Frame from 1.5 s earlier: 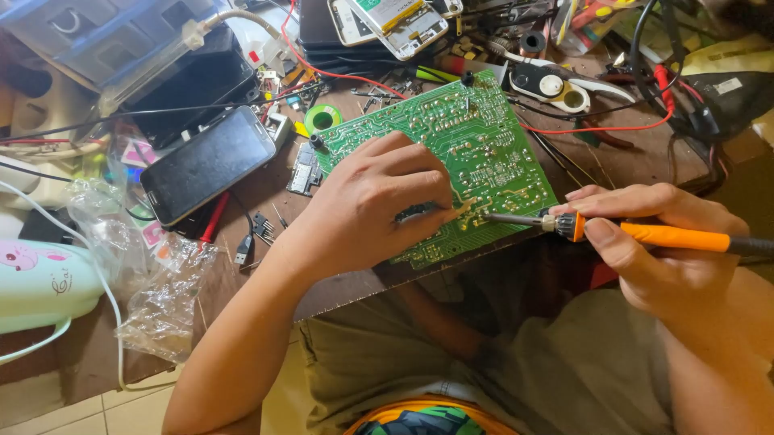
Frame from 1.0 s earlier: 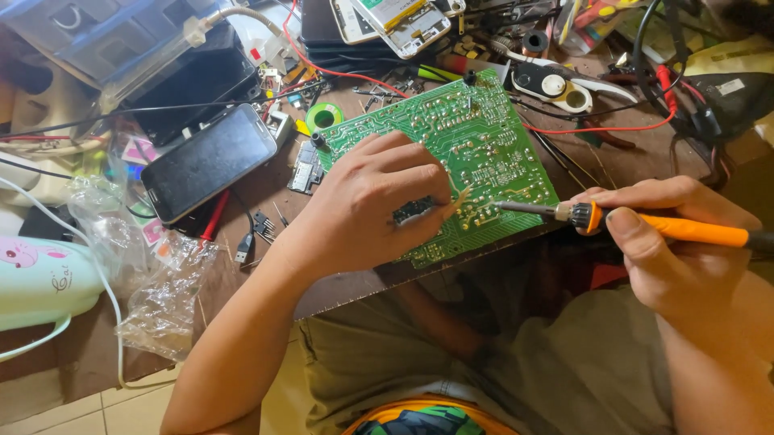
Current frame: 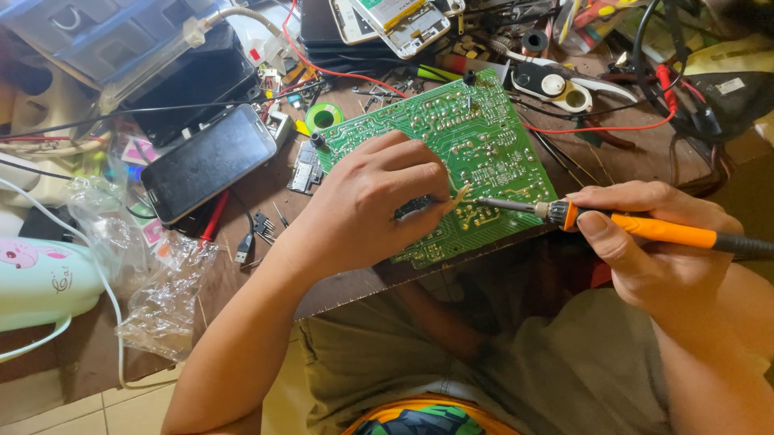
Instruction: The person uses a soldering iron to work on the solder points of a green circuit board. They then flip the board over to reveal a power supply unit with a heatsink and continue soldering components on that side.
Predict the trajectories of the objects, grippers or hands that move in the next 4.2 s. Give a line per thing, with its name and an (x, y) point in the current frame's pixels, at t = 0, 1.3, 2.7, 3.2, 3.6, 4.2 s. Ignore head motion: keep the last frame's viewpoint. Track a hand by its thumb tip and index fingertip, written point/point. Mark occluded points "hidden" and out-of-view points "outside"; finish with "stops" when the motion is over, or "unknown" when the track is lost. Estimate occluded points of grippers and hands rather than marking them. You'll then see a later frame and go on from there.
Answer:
left hand: (455, 197)/(438, 202) (458, 196)/(441, 198) (459, 200)/(440, 200) (461, 199)/(442, 200) (460, 200)/(444, 200) (392, 123)/(380, 145)

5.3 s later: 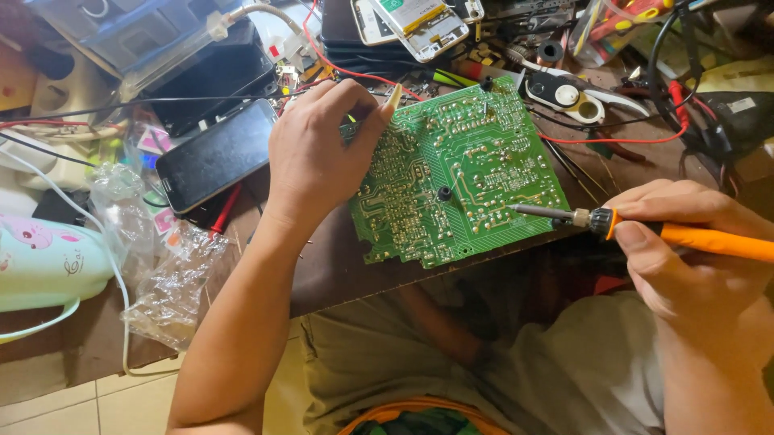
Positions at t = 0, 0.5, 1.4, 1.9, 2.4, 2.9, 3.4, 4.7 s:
orange-handled soldering iron: (665, 232) (658, 243) (656, 249) (654, 249) (653, 250) (654, 252) (659, 259) (652, 254)
right hand: (623, 226)/(640, 213) (632, 222)/(630, 227) (633, 227)/(632, 231) (628, 225)/(628, 233) (631, 228)/(630, 232) (635, 232)/(632, 234) (635, 238)/(631, 239) (622, 223)/(621, 237)

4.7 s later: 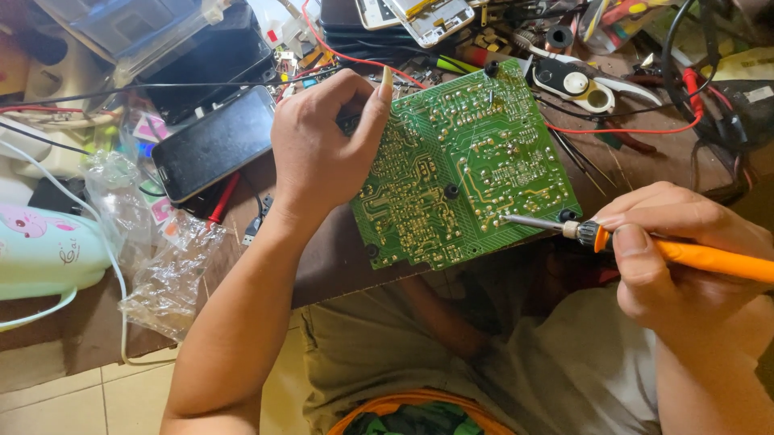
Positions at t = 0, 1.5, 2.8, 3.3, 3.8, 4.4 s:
orange-handled soldering iron: (659, 249) (650, 259) (656, 236) stops
right hand: (629, 216)/(627, 231) (613, 229)/(620, 238) (624, 205)/(625, 218) stops

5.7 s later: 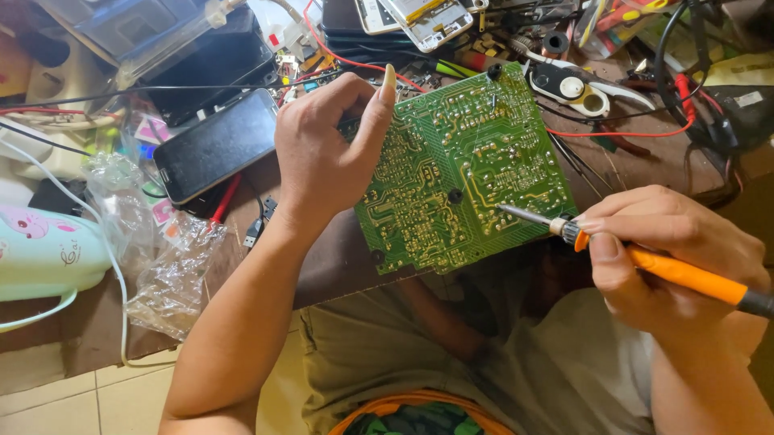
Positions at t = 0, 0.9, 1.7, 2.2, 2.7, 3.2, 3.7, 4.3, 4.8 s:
orange-handled soldering iron: (637, 256) (670, 234) (651, 235) (643, 245) (650, 240) (630, 232) (628, 233) stops
right hand: (596, 228)/(604, 230) (641, 208)/(637, 213) (619, 205)/(619, 218) (609, 216)/(614, 225) (619, 212)/(617, 220) (598, 209)/(591, 210) (597, 211)/(589, 213) (591, 213)/(593, 223) (595, 209)/(593, 220)

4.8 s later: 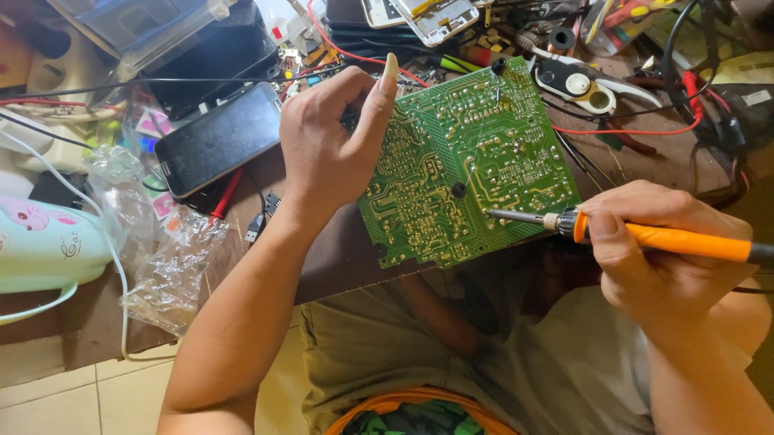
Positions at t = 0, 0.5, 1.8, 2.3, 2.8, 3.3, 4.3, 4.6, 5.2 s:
orange-handled soldering iron: (636, 236) (638, 233) (640, 231) (639, 232) (641, 232) (640, 232) (625, 259) (608, 284) (649, 249)
right hand: (602, 206)/(600, 217) (604, 207)/(600, 216) (609, 209)/(608, 218) (606, 209)/(602, 217) (610, 209)/(608, 217) (610, 208)/(607, 216) (578, 244)/(613, 250) (563, 259)/(566, 252) (619, 233)/(612, 224)

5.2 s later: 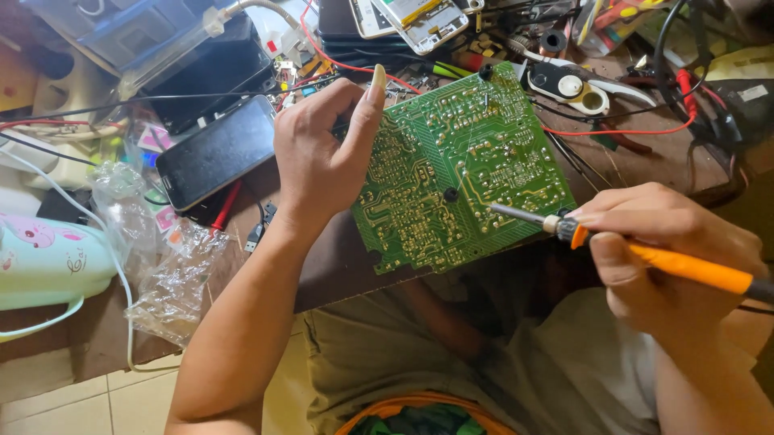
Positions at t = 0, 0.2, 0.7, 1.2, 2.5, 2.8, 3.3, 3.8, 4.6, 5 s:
orange-handled soldering iron: (637, 251) (641, 239) (631, 235) (632, 218) (648, 216) (636, 217) stops
right hand: (607, 236)/(601, 226) (608, 220)/(601, 218) (598, 216)/(592, 217) (601, 198)/(592, 201) (619, 192)/(613, 201) (603, 194)/(591, 203) (603, 197)/(595, 204) (600, 189)/(596, 201) stops

